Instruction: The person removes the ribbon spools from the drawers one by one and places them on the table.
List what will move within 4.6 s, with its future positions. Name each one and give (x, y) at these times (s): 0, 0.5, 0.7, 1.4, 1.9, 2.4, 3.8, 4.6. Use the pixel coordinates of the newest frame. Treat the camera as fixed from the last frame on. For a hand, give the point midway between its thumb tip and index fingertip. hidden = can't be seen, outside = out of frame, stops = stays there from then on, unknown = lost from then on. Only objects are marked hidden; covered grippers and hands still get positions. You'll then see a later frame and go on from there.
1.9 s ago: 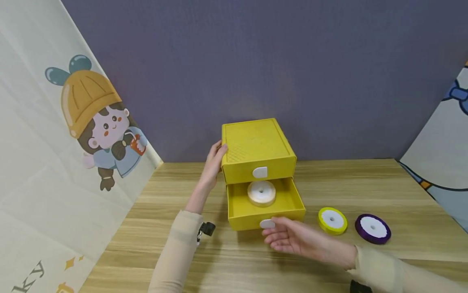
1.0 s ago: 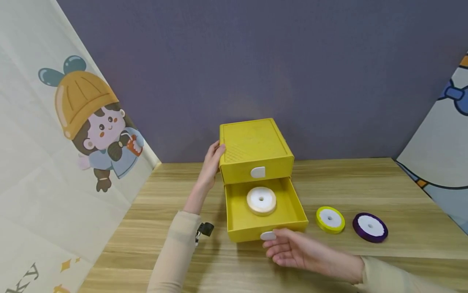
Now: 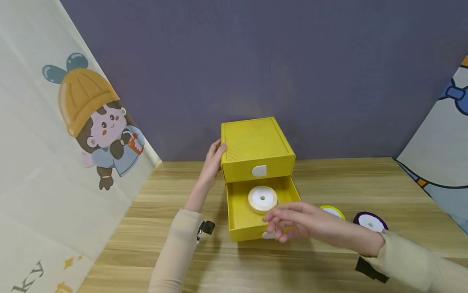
cream ribbon spool: (263, 199) (262, 201) (262, 200) (263, 199) (265, 201) (273, 197) (341, 223) (338, 248)
right hand: (272, 222) (261, 203) (260, 203) (260, 204) (262, 204) (270, 200) (336, 226) (332, 251)

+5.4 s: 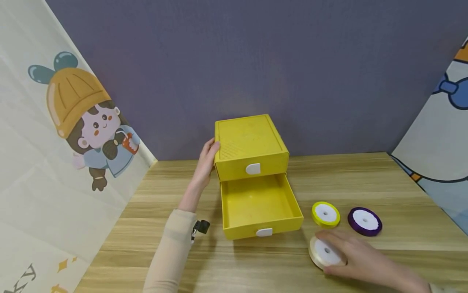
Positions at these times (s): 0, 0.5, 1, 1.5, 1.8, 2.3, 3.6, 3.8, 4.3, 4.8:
yellow middle drawer with white handle: (260, 211) (260, 211) (260, 211) (260, 211) (260, 211) (260, 211) (253, 204) (253, 202) (253, 198) (252, 194)
cream ribbon spool: (327, 252) (326, 254) (325, 254) (315, 255) stops
right hand: (321, 255) (320, 258) (320, 258) (308, 253) (290, 257) (268, 242) (259, 223) (258, 218) (256, 208) (255, 198)

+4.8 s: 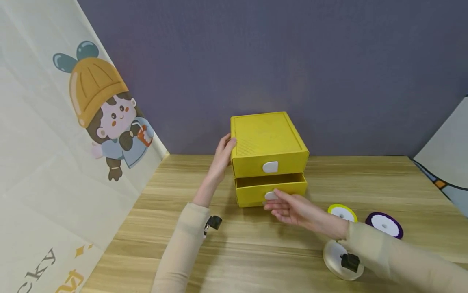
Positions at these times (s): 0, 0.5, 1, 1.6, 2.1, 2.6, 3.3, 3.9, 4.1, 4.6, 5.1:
yellow middle drawer with white handle: (271, 192) (269, 189) (269, 183) stops
yellow bottom drawer with white handle: hidden hidden (266, 198) (266, 198) (266, 198) (269, 198) (270, 203) (272, 213) (273, 216) (273, 220) (274, 223)
right hand: (272, 196) (269, 190) (270, 186) (270, 186) (272, 209) (270, 202) (271, 210) (273, 226) (274, 229) (275, 238) (276, 244)

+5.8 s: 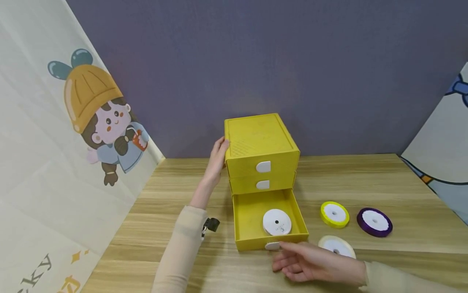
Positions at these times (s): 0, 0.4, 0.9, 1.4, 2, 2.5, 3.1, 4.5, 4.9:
white ribbon spool: (277, 222) (277, 222) (276, 223) (276, 223) (276, 221) (285, 207) (340, 218) (388, 259) (389, 260)
right hand: (279, 256) (287, 235) (278, 224) (275, 224) (274, 224) (285, 210) (338, 221) (386, 265) (385, 266)

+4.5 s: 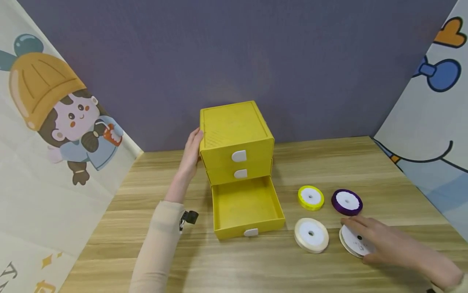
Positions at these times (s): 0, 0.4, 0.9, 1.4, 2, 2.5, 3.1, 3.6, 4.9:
yellow bottom drawer with white handle: (247, 210) (247, 210) (247, 210) (247, 210) (247, 210) (246, 210) (245, 204) (244, 199) (241, 189)
right hand: (356, 244) (356, 245) (352, 241) (279, 258) (250, 241) (248, 235) (246, 223) (245, 213) (240, 194)

